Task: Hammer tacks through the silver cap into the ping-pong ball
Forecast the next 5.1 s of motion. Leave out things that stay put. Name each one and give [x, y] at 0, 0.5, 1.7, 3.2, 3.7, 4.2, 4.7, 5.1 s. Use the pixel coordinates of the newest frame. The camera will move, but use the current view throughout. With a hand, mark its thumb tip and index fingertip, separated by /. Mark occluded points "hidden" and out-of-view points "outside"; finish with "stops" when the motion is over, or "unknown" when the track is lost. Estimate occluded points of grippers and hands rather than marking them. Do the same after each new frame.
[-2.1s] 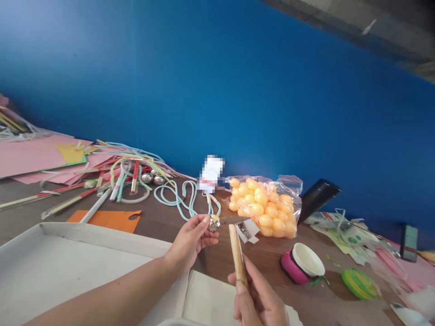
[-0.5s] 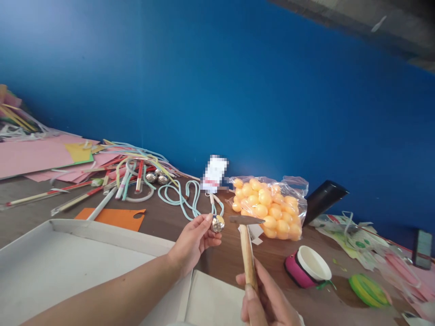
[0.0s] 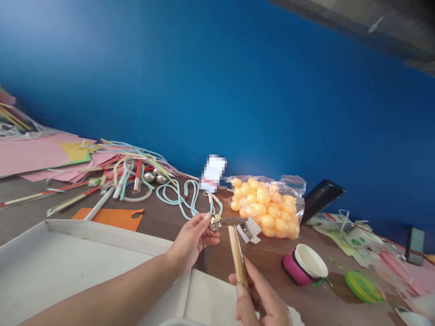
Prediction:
ping-pong ball covered with silver tacks: [215, 223] [217, 223] [216, 222] [239, 261] [254, 258] [275, 256] [279, 257] [273, 256]
small hammer with wooden handle: [237, 258] [238, 259] [236, 259] [227, 301] stops
left hand: [211, 216]/[215, 219] [211, 216]/[215, 220] [212, 215]/[214, 220] [235, 249]/[238, 247] [243, 239]/[239, 242] [256, 238]/[252, 234] [261, 233]/[256, 225] [255, 229]/[253, 228]
right hand: [243, 284]/[244, 259] [241, 282]/[242, 258] [239, 282]/[239, 259] [245, 267]/[234, 250] [259, 259]/[248, 252] [284, 259]/[274, 252] [287, 258]/[278, 258] [281, 258]/[272, 254]

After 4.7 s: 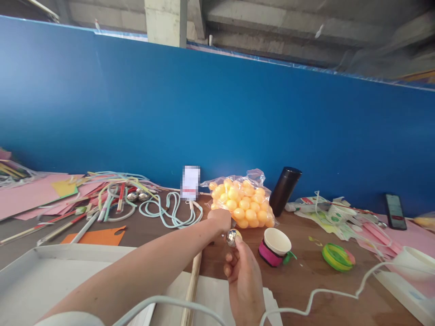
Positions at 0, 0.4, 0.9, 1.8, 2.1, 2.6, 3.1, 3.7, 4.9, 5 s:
ping-pong ball covered with silver tacks: [234, 238] [230, 239] [209, 244] [204, 246] [204, 246] [202, 247] [202, 249] stops
left hand: [233, 225]/[230, 219] [225, 222]/[223, 222] [198, 234]/[196, 240] [198, 240]/[198, 246] [196, 241]/[198, 246] [196, 241]/[195, 247] [196, 242]/[197, 248] stops
right hand: [239, 237]/[234, 240] [234, 238]/[230, 238] [213, 243]/[209, 237] [207, 249]/[208, 238] [204, 250]/[210, 235] [201, 252]/[208, 238] [199, 254]/[206, 241] stops

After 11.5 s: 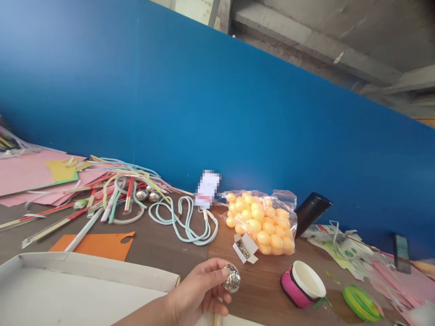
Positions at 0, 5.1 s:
ping-pong ball covered with silver tacks: [231, 279] [221, 259]
left hand: [227, 269]/[233, 272] [216, 251]/[221, 252]

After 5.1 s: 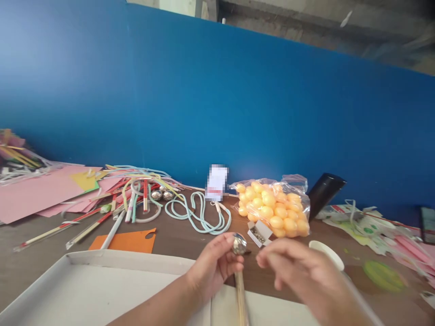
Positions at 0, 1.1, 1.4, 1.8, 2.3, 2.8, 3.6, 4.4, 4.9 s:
ping-pong ball covered with silver tacks: [238, 244] [227, 232] [230, 233] [229, 233] [229, 234] [229, 235] [230, 237] stops
small hammer with wooden handle: [241, 292] [265, 257] [263, 259] [256, 265] [259, 264] [254, 265] [257, 265] [257, 265] [262, 262]
left hand: [232, 238]/[238, 238] [225, 231]/[227, 220] [225, 230]/[229, 221] [226, 231]/[228, 224] [226, 231]/[228, 225] [226, 231]/[228, 226] [228, 232]/[230, 226] [230, 234]/[232, 230] [231, 234]/[233, 230]
right hand: [276, 269]/[267, 261] [266, 265]/[267, 241] [267, 271]/[264, 240] [260, 277]/[254, 245] [262, 274]/[259, 244] [259, 273]/[256, 247] [261, 270]/[258, 246] [260, 267]/[257, 246] [263, 267]/[261, 244]

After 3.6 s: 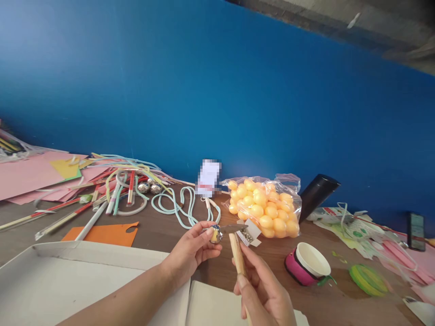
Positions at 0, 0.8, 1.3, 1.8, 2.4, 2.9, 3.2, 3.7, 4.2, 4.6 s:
right hand: [244, 272]/[243, 246] [243, 268]/[243, 245] [246, 268]/[247, 244] [237, 280]/[236, 253] [237, 279]/[238, 251] [236, 279]/[236, 253] [242, 279]/[247, 251] [238, 277]/[240, 251] [241, 277]/[242, 250] [237, 278]/[239, 252]

